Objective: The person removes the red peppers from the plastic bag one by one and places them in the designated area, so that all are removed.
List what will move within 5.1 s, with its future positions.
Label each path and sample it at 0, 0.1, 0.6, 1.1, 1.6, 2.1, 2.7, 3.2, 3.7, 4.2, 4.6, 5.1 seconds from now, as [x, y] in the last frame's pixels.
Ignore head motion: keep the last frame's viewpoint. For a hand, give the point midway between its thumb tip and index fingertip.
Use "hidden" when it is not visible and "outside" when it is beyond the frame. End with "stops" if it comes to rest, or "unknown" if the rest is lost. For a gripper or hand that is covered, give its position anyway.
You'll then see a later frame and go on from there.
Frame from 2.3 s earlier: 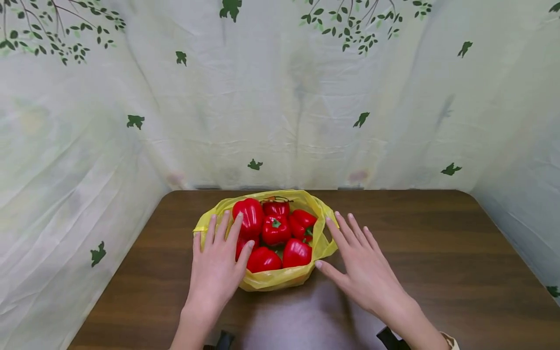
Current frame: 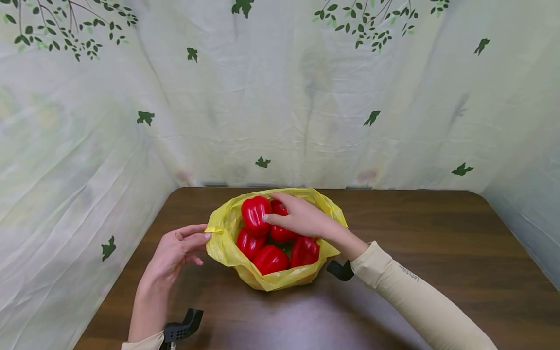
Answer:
red bell pepper: [256, 215] [256, 215] [254, 211] [258, 209] [279, 214] [313, 216] [351, 214] [367, 218] stops
right hand: [259, 207] [255, 205] [243, 207] [250, 204] [269, 212] [304, 217] [343, 216] [355, 218] [356, 219] [357, 218] [356, 219] [343, 212]

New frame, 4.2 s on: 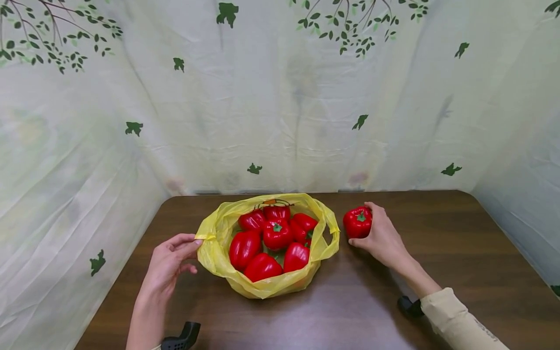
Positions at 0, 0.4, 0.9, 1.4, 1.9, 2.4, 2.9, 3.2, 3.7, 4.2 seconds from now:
red bell pepper: [277, 234] [277, 234] [277, 234] [277, 234] [277, 234] [275, 234] [274, 233] [276, 231] [282, 229] [297, 228]
right hand: [349, 222] [348, 222] [335, 216] [300, 227] [277, 230] [270, 231] [268, 231] [269, 231] [277, 231] [293, 228]

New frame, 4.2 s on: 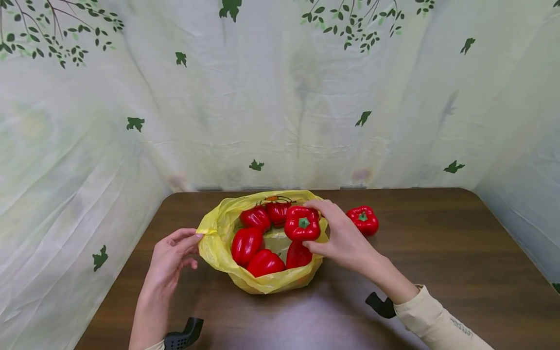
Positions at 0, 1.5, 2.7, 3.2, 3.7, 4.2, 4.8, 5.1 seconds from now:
red bell pepper: [302, 224] [367, 213] [406, 216] [401, 225] [397, 224] stops
right hand: [296, 225] [359, 214] [400, 216] [394, 222] [390, 221] [389, 220] [393, 211] [382, 209]

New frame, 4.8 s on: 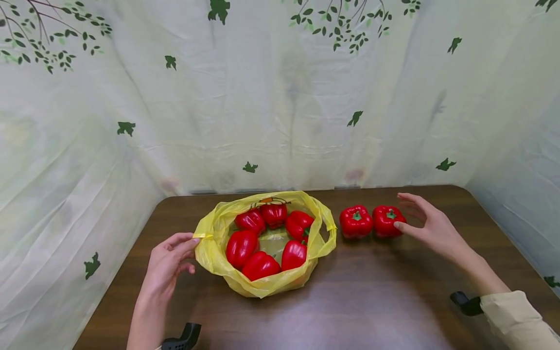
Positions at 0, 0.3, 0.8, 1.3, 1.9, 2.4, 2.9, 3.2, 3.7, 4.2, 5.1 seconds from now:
right hand: [387, 210] [375, 208] [346, 219] [317, 224] [290, 220] [285, 222] [285, 224] [285, 224] [284, 223] [282, 220] [287, 217]

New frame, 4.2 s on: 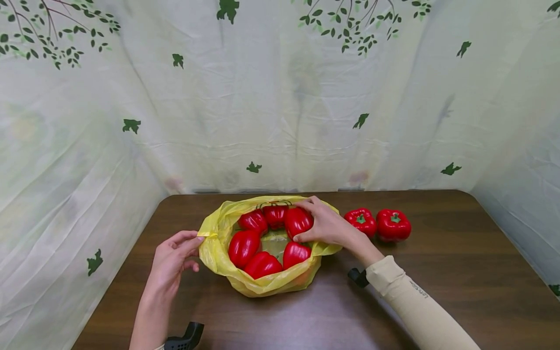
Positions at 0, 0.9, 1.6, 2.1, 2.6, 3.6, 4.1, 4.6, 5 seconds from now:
red bell pepper: [299, 223] [301, 219] [314, 216] [336, 215] [367, 209] [432, 203] [432, 218] [428, 227] [428, 229]
right hand: [286, 221] [291, 218] [308, 212] [334, 208] [367, 199] [432, 192] [428, 206] [422, 214] [423, 215]

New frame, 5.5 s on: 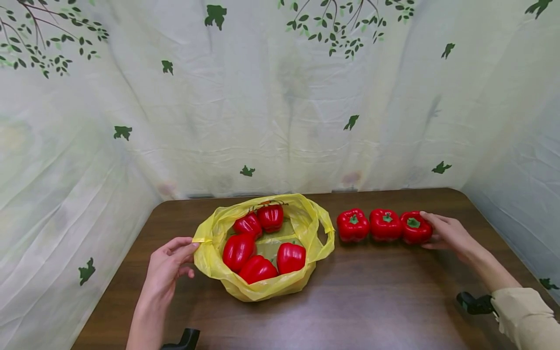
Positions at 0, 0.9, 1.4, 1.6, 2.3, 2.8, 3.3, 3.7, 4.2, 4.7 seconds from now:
right hand: [412, 214] [393, 202] [346, 215] [333, 218] [282, 240] [277, 248] [277, 255] [275, 252] [277, 248] [282, 249]

